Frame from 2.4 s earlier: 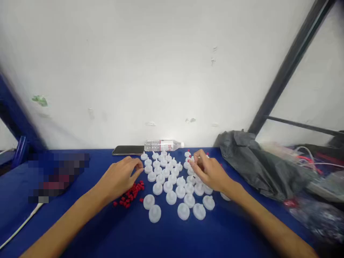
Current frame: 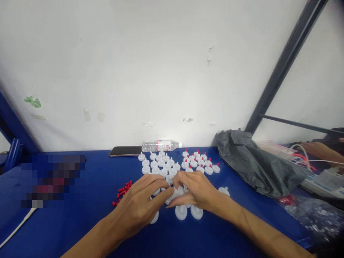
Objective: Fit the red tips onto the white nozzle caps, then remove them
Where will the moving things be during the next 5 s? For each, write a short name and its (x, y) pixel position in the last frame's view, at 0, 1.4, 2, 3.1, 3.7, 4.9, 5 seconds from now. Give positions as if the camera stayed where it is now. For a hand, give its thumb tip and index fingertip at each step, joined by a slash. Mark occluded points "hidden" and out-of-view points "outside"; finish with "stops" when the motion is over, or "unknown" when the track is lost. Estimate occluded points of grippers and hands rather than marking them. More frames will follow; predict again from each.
white nozzle cap: (178, 191) (179, 182) (200, 167) (210, 179) stops
white nozzle cap: (224, 191) (224, 191) (224, 191) (224, 191) (221, 194) (226, 186) (226, 180)
small red tip: hidden (174, 184) (204, 169) hidden hidden (212, 174) (212, 174)
left hand: (163, 194)/(176, 194) (157, 184)/(170, 178) (127, 188)/(161, 156) (110, 184)/(133, 154) (132, 176)/(133, 178) (138, 179)/(139, 185) (139, 178)/(139, 184)
right hand: (169, 209)/(177, 189) (176, 186)/(170, 177) (190, 161)/(187, 161) (209, 176)/(213, 177) (229, 190)/(220, 184) (230, 185)/(223, 180) (228, 179)/(222, 174)

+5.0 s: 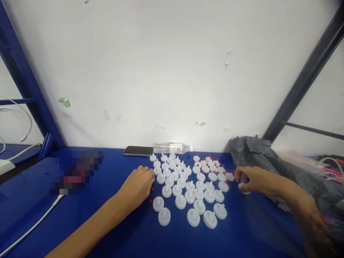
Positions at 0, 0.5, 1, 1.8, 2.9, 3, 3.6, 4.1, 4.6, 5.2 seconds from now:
white nozzle cap: (245, 188) (221, 160) (200, 175) (190, 186) (195, 193) (196, 193) (198, 194) (195, 188) (226, 157) (239, 172)
small red tip: hidden hidden hidden hidden (187, 199) (187, 200) (188, 202) (190, 196) (220, 154) (236, 164)
left hand: (151, 177)/(152, 184) (160, 170)/(162, 171) (169, 187)/(180, 186) (177, 196)/(181, 195) (182, 199)/(191, 184) (181, 200)/(192, 185) (180, 203)/(191, 188) (181, 194)/(185, 186) (155, 178)/(154, 184) (153, 180)/(153, 186)
right hand: (245, 189)/(238, 182) (217, 160)/(215, 159) (197, 180)/(192, 175) (188, 200)/(183, 180) (186, 212)/(184, 181) (187, 212)/(185, 181) (189, 216)/(184, 187) (190, 198)/(186, 193) (219, 157)/(219, 156) (233, 168)/(238, 171)

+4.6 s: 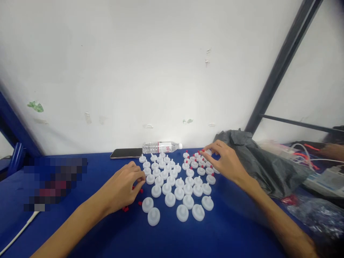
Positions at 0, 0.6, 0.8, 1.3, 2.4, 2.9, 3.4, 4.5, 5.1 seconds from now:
white nozzle cap: (208, 153) (221, 165) (223, 173) (218, 182) stops
white nozzle cap: (206, 189) (206, 189) (206, 189) (206, 189) (196, 178) (186, 195) (180, 188) (179, 194) hidden
small red tip: (204, 150) (220, 158) (221, 165) hidden hidden (221, 177) stops
small red tip: hidden hidden hidden hidden hidden hidden hidden (172, 199) (175, 214)
left hand: (143, 180)/(143, 186) (142, 182)/(141, 188) (142, 181)/(141, 189) (144, 178)/(145, 182) (155, 185)/(165, 179) (164, 200)/(182, 196) (160, 194)/(176, 190) (168, 202)/(176, 177) (172, 223)/(178, 184)
right hand: (203, 153)/(204, 152) (218, 161)/(222, 164) (219, 171)/(225, 173) (217, 177)/(214, 173) (187, 184)/(191, 174) (179, 212)/(183, 192) (178, 199)/(176, 187) (178, 200)/(173, 189) (181, 205)/(171, 205)

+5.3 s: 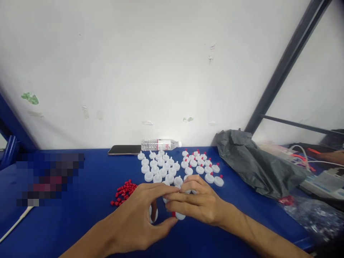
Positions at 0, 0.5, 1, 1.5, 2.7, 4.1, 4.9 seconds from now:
white nozzle cap: hidden hidden (179, 191) (201, 170) (201, 175) hidden hidden
white nozzle cap: (196, 179) (196, 179) (196, 179) (196, 179) (196, 179) (191, 179) (186, 196)
small red tip: (174, 214) (173, 222) (183, 200) (199, 163) hidden hidden (203, 172)
left hand: (173, 221)/(181, 194) (169, 226)/(177, 206) (157, 196)/(168, 184) (131, 168)/(147, 161) (132, 173)/(145, 173) (151, 180)/(156, 181) (169, 203)/(181, 205)
right hand: (178, 206)/(169, 205) (175, 214)/(171, 219) (183, 198)/(180, 193) (199, 166)/(201, 167) (200, 168)/(198, 170) (184, 184)/(189, 178) (176, 212)/(183, 197)

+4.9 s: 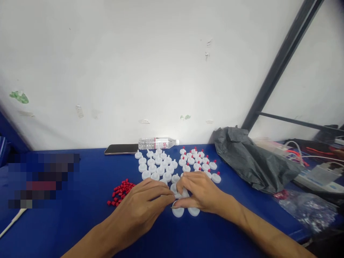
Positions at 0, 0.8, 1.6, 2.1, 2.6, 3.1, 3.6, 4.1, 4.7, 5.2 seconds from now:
white nozzle cap: (183, 194) (174, 188) (182, 194) (181, 193) (176, 187) (197, 162) (194, 174) (194, 175) (191, 177) (191, 177)
small red tip: hidden hidden (171, 218) (181, 189) (187, 170) (192, 156) (193, 167) (193, 170) (192, 171) hidden
left hand: (166, 202)/(178, 203) (162, 196)/(175, 198) (169, 218)/(179, 193) (163, 213)/(172, 198) (158, 196)/(166, 179) (135, 177)/(139, 180) (135, 191)/(137, 194) (131, 197)/(136, 196) (135, 196)/(136, 197) (135, 196)/(138, 198)
right hand: (173, 211)/(180, 195) (175, 197)/(171, 192) (175, 214)/(172, 215) (172, 219)/(168, 216) (179, 194)/(175, 193) (194, 161)/(192, 160) (194, 170)/(188, 169) (193, 173)/(188, 171) (192, 168)/(190, 168) (189, 174)/(191, 178)

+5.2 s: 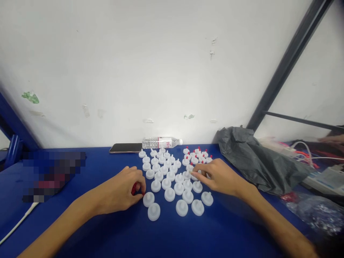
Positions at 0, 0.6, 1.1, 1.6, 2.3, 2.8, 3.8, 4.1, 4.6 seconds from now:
white nozzle cap: (198, 187) (198, 187) (195, 180) (197, 189) (198, 189) (196, 182) (181, 187) stops
left hand: (140, 194)/(143, 195) (143, 193)/(143, 195) (142, 192)/(143, 194) (142, 190)/(144, 195) (144, 184)/(145, 187) (146, 182)/(147, 185) (163, 190)/(173, 188) (165, 195)/(176, 194) (164, 194)/(177, 195)
right hand: (194, 174)/(195, 177) (199, 178)/(191, 175) (197, 175)/(190, 174) (197, 179)/(191, 179) (198, 197)/(197, 187) (197, 186)/(197, 180) (180, 196)/(176, 181) (179, 200)/(176, 184) (181, 197)/(175, 182)

